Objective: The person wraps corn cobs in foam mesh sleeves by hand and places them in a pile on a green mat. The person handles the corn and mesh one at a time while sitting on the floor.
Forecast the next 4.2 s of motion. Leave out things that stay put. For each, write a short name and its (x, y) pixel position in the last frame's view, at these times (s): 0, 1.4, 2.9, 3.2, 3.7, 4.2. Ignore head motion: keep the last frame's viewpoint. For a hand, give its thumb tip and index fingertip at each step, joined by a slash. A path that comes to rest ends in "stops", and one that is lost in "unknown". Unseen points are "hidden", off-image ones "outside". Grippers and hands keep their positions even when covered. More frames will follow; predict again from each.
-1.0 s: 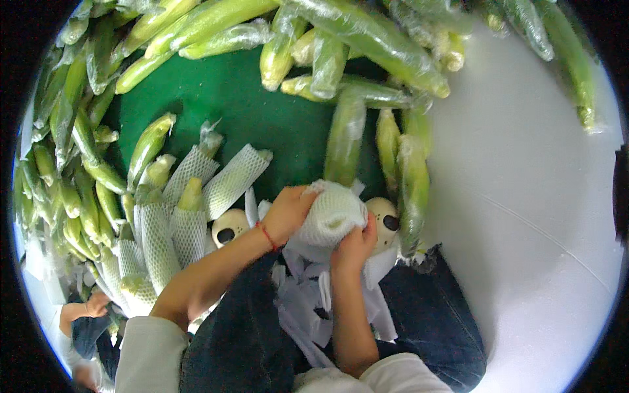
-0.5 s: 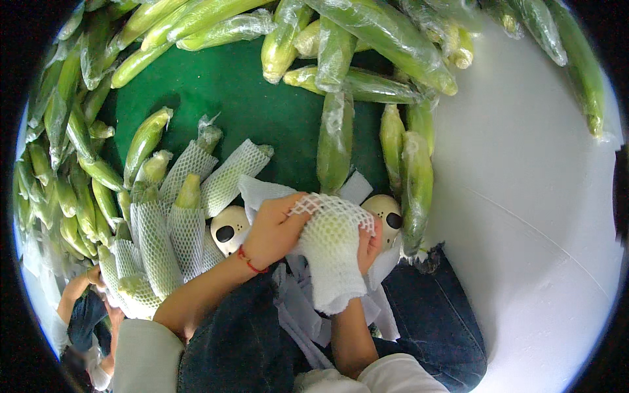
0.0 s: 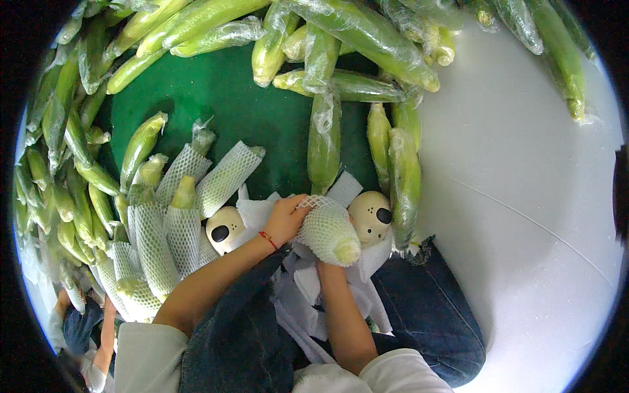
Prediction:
corn cob in green husk: (332, 236) (153, 255) stops
white foam mesh sleeve: (325, 228) (151, 248) stops
plastic-wrapped corn cob: (324, 140) (324, 140) (313, 204) (299, 212) (244, 228) (428, 124)
white foam mesh sleeve: hidden (274, 238) (311, 189) (300, 195) (246, 213) (424, 112)
corn cob in mesh sleeve: hidden hidden hidden (116, 322) (116, 322) (110, 284)
left hand: (310, 205)/(312, 203) (241, 234)/(238, 210) (277, 184)/(281, 180) (283, 163)/(290, 141) (131, 309)/(105, 308) (130, 289)/(110, 289)
right hand: (350, 219)/(334, 209) (276, 243)/(284, 211) (313, 193)/(316, 183) (331, 158)/(330, 142) (262, 246)/(225, 225) (501, 85)/(393, 78)

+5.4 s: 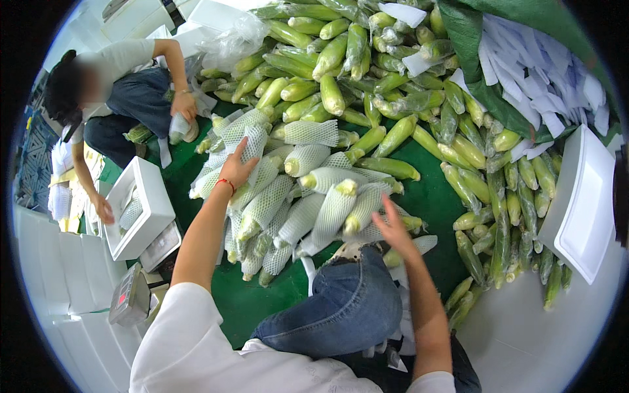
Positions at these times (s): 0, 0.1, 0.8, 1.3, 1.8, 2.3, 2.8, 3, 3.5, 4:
white foam mesh sleeve: hidden hidden hidden hidden hidden (398, 290) (406, 328) (389, 325) (387, 332) (390, 344)
left hand: (252, 163)/(243, 137) (253, 164)/(244, 140) (399, 212)/(407, 200) (308, 299)/(305, 295) (291, 295)/(290, 291) (333, 251)/(333, 246) (417, 323)/(429, 318) (404, 329)/(412, 327) (406, 328)/(409, 326) (405, 332)/(402, 332)
right hand: (367, 218)/(375, 197) (342, 229)/(352, 208) (394, 289)/(397, 280) (345, 338)/(346, 332) (303, 343)/(307, 330) (393, 296)/(394, 291) (399, 329)/(404, 330) (393, 338)/(395, 335) (402, 329)/(408, 325) (406, 333)/(402, 329)

